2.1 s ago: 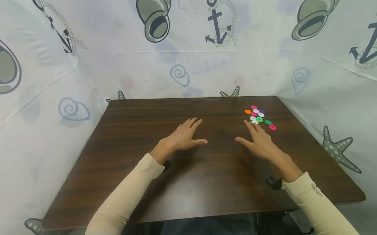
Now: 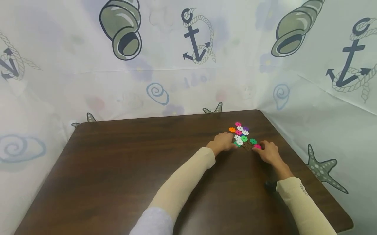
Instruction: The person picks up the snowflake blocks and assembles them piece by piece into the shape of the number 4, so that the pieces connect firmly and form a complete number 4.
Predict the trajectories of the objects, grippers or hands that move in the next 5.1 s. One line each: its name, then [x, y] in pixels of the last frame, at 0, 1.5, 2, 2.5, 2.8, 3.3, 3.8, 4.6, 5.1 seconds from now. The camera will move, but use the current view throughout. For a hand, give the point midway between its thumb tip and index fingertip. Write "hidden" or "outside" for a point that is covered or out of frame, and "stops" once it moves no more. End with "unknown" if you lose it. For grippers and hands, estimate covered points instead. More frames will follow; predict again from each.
white snowflake block: [240, 142] [235, 137] [228, 138] [217, 132] [212, 131] [204, 132] [190, 131] [179, 128] [180, 131]
pink snowflake block: [257, 147] [254, 142] [252, 147] [239, 144] [230, 138] [220, 134] [205, 123] [190, 122] [187, 127]
dark green snowflake block: [237, 144] hidden [225, 143] stops
left hand: [229, 145] [228, 138] [221, 140] [212, 134] [209, 133] [201, 134] [188, 133] [177, 130] [178, 133]
right hand: [252, 146] [249, 143] [248, 149] [234, 145] [226, 138] [215, 134] [200, 123] [187, 121] [183, 126]

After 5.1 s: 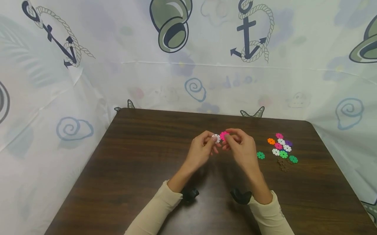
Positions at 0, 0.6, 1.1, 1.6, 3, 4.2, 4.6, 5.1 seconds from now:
white snowflake block: [276, 152] [276, 152] [276, 152] hidden [275, 150] [272, 151] [269, 150] [266, 141]
right hand: [219, 133] [219, 135] [226, 137] [253, 139] [266, 151] [268, 151] [265, 149] [261, 139]

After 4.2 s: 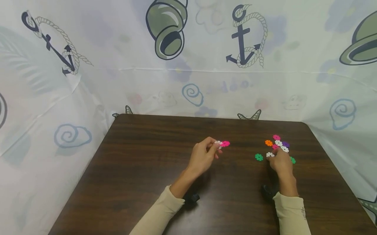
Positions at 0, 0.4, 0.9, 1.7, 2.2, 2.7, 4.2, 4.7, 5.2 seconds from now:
white snowflake block: [270, 155] [267, 155] [264, 146] [255, 138] [251, 137] [245, 138] [232, 140] stops
right hand: [266, 156] [263, 154] [258, 144] [250, 136] [244, 136] [239, 136] [227, 140] [225, 139] [224, 137]

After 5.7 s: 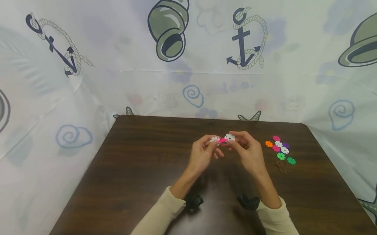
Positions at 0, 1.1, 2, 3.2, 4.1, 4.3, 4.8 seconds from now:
white snowflake block: [215, 140] [212, 146] stops
white snowflake block: [230, 138] [226, 142] [226, 142] [228, 144] [228, 144] [227, 143] [227, 147]
light green snowflake block: [281, 156] [281, 156] [281, 156] [281, 156] [282, 156] [284, 154] [278, 147]
left hand: [215, 139] [219, 144] stops
right hand: [224, 137] [228, 139] [264, 135] [285, 153] [281, 157] [281, 156] [275, 148]

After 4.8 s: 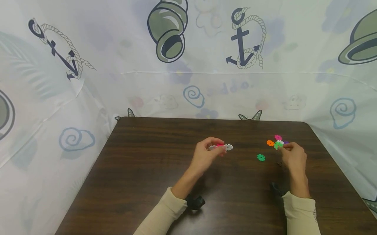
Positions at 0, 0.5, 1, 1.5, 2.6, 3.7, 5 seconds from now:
light green snowflake block: [279, 145] [272, 140] [267, 136] [260, 136] [252, 134] [237, 140] [233, 142]
right hand: [277, 146] [270, 140] [265, 134] [258, 134] [248, 132] [232, 138] [229, 139]

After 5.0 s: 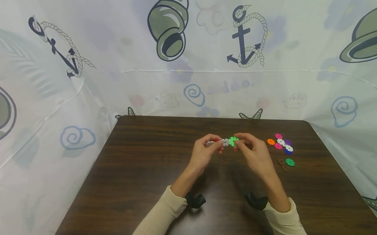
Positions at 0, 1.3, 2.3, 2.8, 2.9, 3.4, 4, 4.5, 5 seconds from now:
right hand: [230, 138] [228, 139] [248, 131] [262, 128] [265, 128] [272, 131] [276, 136] [280, 143] [283, 149]

